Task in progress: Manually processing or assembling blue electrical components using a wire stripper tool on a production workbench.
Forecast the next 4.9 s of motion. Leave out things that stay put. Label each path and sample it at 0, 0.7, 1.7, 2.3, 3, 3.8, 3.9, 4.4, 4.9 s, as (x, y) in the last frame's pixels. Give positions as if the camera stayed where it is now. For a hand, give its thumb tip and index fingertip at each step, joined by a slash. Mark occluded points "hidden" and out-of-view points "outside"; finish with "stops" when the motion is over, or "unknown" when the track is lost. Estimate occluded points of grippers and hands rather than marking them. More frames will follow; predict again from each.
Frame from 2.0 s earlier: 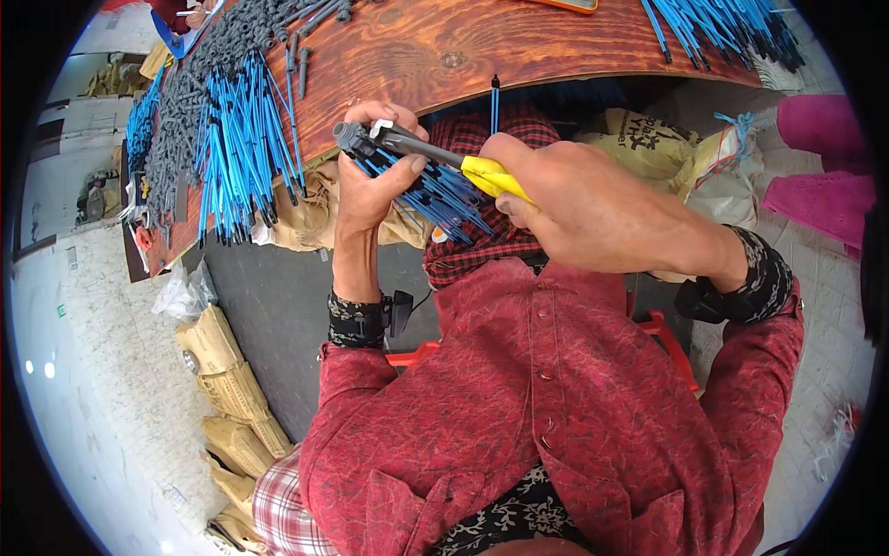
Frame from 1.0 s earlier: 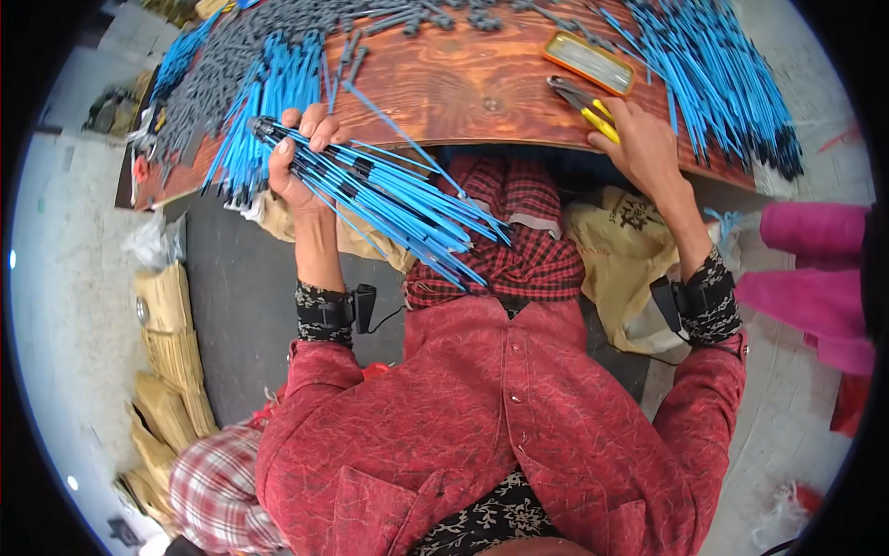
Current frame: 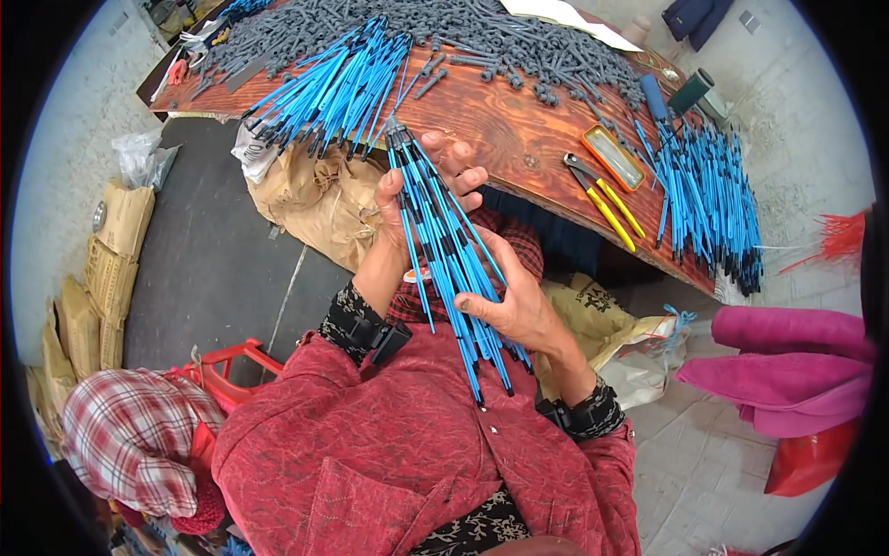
blue umbrella rib assembly with gray hub: (447, 254) (454, 198) (460, 219) (458, 223) (457, 221) (459, 220) (460, 221) (453, 220) (439, 200)
left hand: (385, 179)/(423, 143) (451, 148)/(480, 123) (459, 169)/(474, 138) (451, 175)/(476, 151) (458, 163)/(474, 150) (461, 162)/(476, 154) (461, 162)/(477, 156) (448, 151)/(471, 143) (429, 141)/(437, 112)
right hand: (455, 302)/(475, 230) (472, 237)/(476, 193) (440, 238)/(459, 215) (435, 243)/(462, 217) (434, 244)/(463, 218) (434, 244)/(464, 218) (434, 245)/(465, 219) (434, 244)/(462, 212) (467, 214)/(462, 188)

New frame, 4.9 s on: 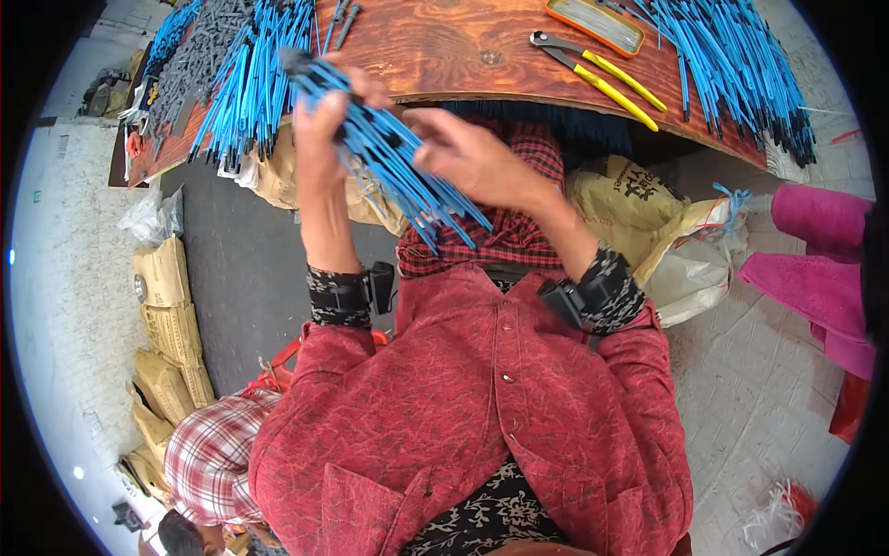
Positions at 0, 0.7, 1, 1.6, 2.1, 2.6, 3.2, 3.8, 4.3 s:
blue umbrella rib assembly with gray hub: (385, 150) (498, 206) (489, 189) (441, 180) (424, 190) (436, 196) stops
left hand: (334, 100)/(339, 61) (419, 156)/(447, 151) (446, 194)/(470, 216) (441, 206)/(422, 165) (421, 181)/(411, 166) (435, 184)/(424, 130) (432, 176)/(411, 111) (430, 174)/(415, 113) (417, 151)/(408, 122)
right hand: (420, 154)/(417, 121) (468, 207)/(467, 155) (462, 221)/(470, 182) (436, 208)/(455, 165) (462, 214)/(474, 152) (447, 207)/(443, 157) (443, 212)/(443, 180) (441, 216)/(446, 189) (441, 221)/(447, 193)

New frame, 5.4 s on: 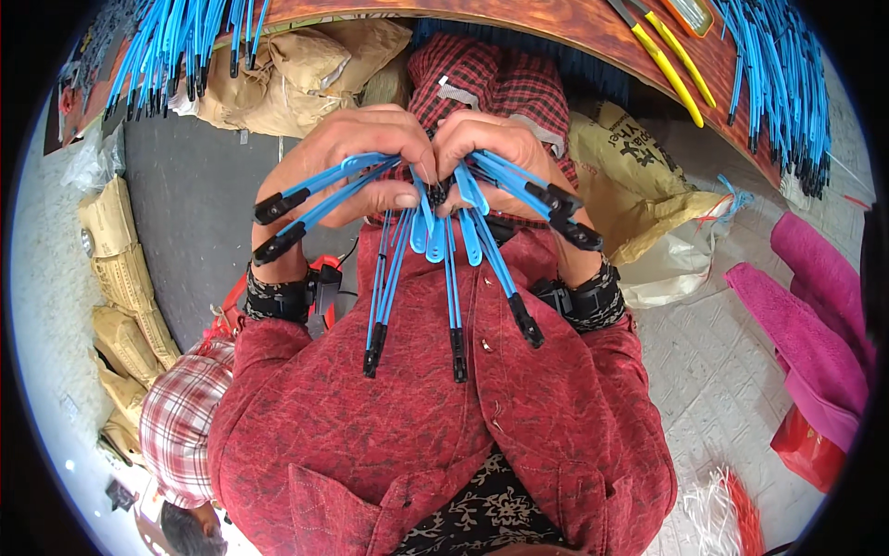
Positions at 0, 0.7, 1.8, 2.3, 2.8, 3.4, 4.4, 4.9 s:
blue umbrella rib assembly with gray hub: (436, 203) (430, 198) (456, 218) (458, 211) (460, 202) (464, 203) (469, 193) (461, 185)
left hand: (420, 219)/(424, 176) (428, 212)/(415, 178) (342, 231)/(430, 197) (423, 187)/(438, 185) (432, 181)/(443, 179) (434, 185)/(452, 185) (426, 176)/(430, 166) (421, 216)/(441, 200)
right hand: (444, 208)/(446, 170) (431, 207)/(444, 167) (467, 223)/(465, 190) (470, 220)/(466, 189) (471, 215)/(468, 178) (480, 223)/(475, 184) (495, 215)/(488, 173) (487, 207)/(474, 165)

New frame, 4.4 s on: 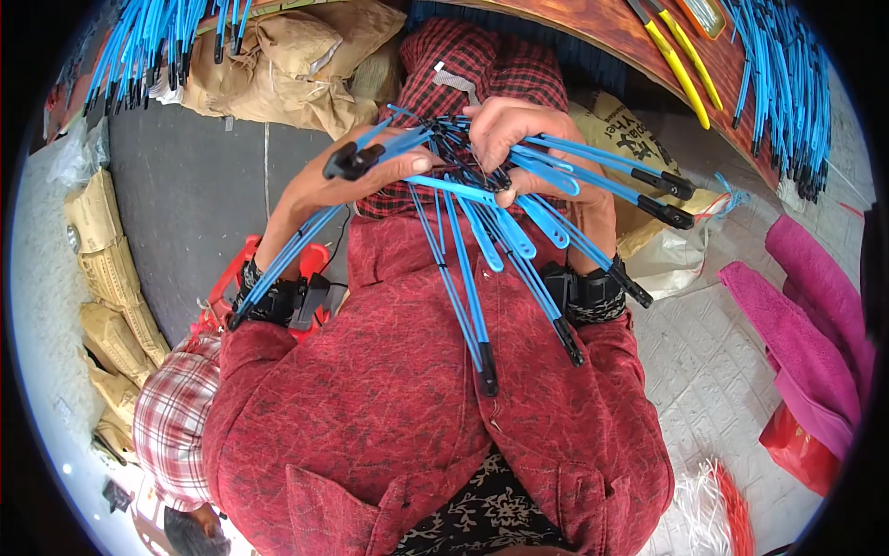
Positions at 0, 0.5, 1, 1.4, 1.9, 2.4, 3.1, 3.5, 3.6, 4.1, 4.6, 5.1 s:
blue umbrella rib assembly with gray hub: (469, 186) (464, 179) (454, 160) (450, 161) (443, 174) (453, 163) (447, 162) (449, 160) (450, 160) (452, 158) (457, 156) (462, 149)
left hand: (424, 167)/(426, 156) (420, 211)/(441, 194) (430, 171)/(436, 129) (433, 152)/(442, 114) (424, 125)/(431, 107) (423, 122)/(427, 104) (420, 119)/(425, 98) (423, 144)/(433, 124) (424, 144)/(435, 125) (422, 141)/(430, 117) (423, 146)/(431, 123) (436, 151)/(439, 129)
right hand: (500, 213)/(493, 168) (492, 205)/(479, 158) (468, 175)/(465, 138) (460, 174)/(458, 142) (453, 201)/(448, 165) (465, 194)/(466, 154) (463, 185)/(447, 160) (469, 181)/(451, 156) (470, 179)/(451, 154) (475, 179)/(457, 156) (480, 178)/(461, 153) (472, 159)/(474, 137)

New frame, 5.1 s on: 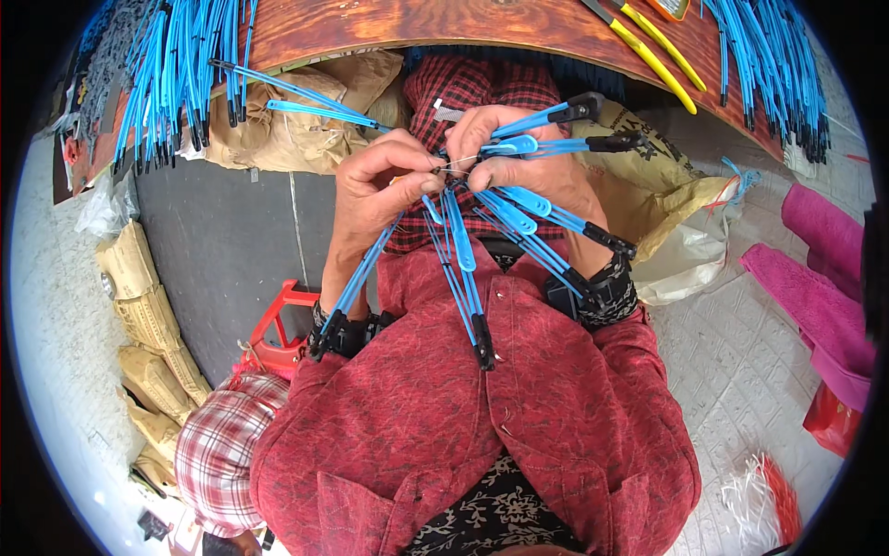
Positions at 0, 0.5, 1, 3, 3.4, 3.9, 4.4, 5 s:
blue umbrella rib assembly with gray hub: (457, 182) (450, 186) (459, 200) (444, 187) (446, 179) (448, 169) stops
left hand: (437, 187)/(435, 166) (438, 189)/(436, 168) (454, 204)/(446, 192) (398, 151)/(410, 130) (423, 149)/(433, 131) (421, 136)/(425, 117) stops
right hand: (464, 190)/(464, 169) (450, 203)/(459, 177) (456, 165)/(469, 160) (469, 213)/(466, 185) (470, 197)/(450, 169) (470, 176)/(451, 154) (464, 175)/(445, 150) (465, 175)/(444, 149)

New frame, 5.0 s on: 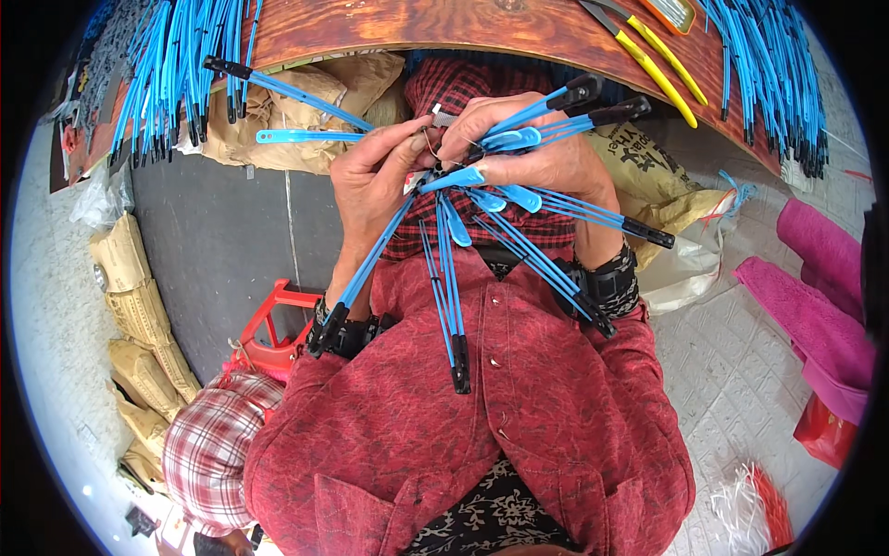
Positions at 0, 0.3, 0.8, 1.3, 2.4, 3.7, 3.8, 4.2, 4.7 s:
left hand: (420, 138)/(424, 118) (417, 139)/(417, 118) (415, 140)/(414, 120) (380, 181)/(428, 128) (418, 223)/(424, 109) (428, 193)/(417, 168) (423, 187)/(416, 168) (415, 161)/(410, 153) (434, 162)/(424, 147)
right hand: (466, 182)/(446, 155) (463, 181)/(448, 157) (460, 160)/(451, 142) (440, 187)/(443, 168) (446, 181)/(444, 167) (449, 188)/(445, 165) (449, 186)/(443, 165) (441, 172)/(441, 154) (441, 172)/(453, 146)

